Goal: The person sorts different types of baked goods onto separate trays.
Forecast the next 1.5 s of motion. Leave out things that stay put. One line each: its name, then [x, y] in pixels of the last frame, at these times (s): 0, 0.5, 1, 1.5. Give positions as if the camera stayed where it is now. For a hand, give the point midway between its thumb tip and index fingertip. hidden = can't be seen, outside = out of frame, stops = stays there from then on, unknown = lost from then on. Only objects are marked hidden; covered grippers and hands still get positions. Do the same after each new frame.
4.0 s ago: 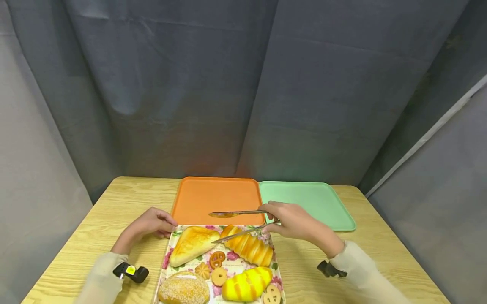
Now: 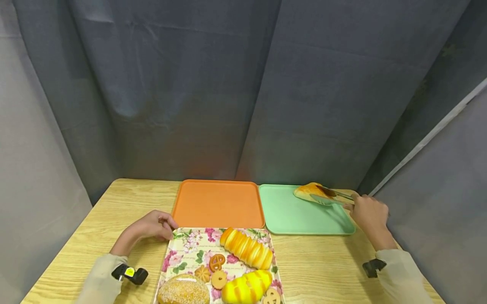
metal tongs: [335, 198] [334, 199] [323, 194] [284, 207]
right hand: [352, 201] [352, 205] [339, 198] [303, 209]

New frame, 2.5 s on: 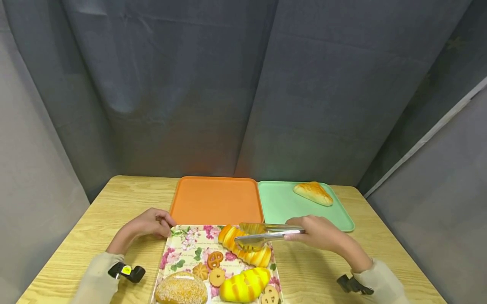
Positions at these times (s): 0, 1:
metal tongs: [270, 232] [273, 220]
long striped orange bread: [245, 246] [246, 230]
right hand: [289, 234] [293, 221]

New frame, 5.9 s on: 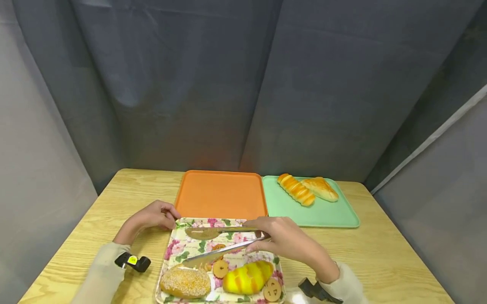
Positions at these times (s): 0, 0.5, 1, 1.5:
metal tongs: [224, 240] [217, 261] [215, 262] [231, 235]
oval sesame bread: [186, 281] [186, 281] [186, 278] [197, 246]
right hand: [250, 236] [243, 255] [240, 254] [254, 231]

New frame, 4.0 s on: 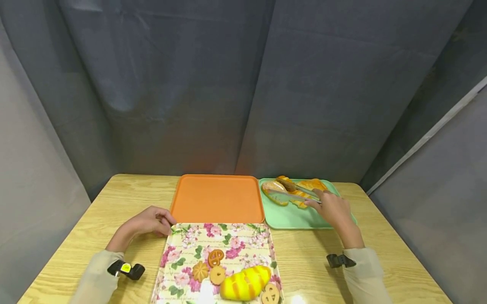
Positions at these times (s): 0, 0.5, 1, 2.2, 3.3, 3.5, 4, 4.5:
metal tongs: [295, 193] [296, 187] [280, 191] [268, 255] [270, 245] [283, 227] [319, 202] [343, 203]
yellow croissant: [245, 283] [245, 283] [245, 283] [245, 283] [247, 267] [253, 248] [290, 214] [320, 213]
right hand: [314, 196] [313, 192] [301, 197] [291, 243] [295, 230] [304, 217] [340, 195] [363, 194]

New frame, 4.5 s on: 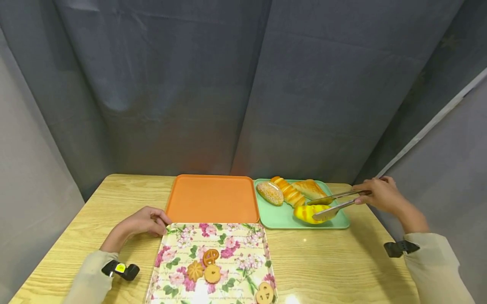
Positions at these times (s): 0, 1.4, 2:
metal tongs: [336, 203] [340, 199] [316, 187]
right hand: [356, 194] [360, 192] [337, 184]

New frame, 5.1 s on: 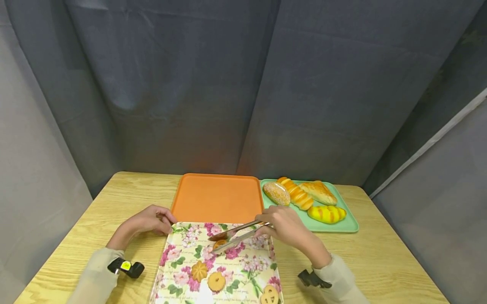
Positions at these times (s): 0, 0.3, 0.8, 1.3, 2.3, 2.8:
metal tongs: [240, 233] [243, 221] [252, 196] [266, 183] [265, 185] [256, 188]
brown pretzel cookie: [220, 245] [222, 229] [232, 194] [250, 178] [227, 202] [227, 202]
right hand: [262, 227] [265, 217] [273, 199] [284, 189] [283, 191] [274, 192]

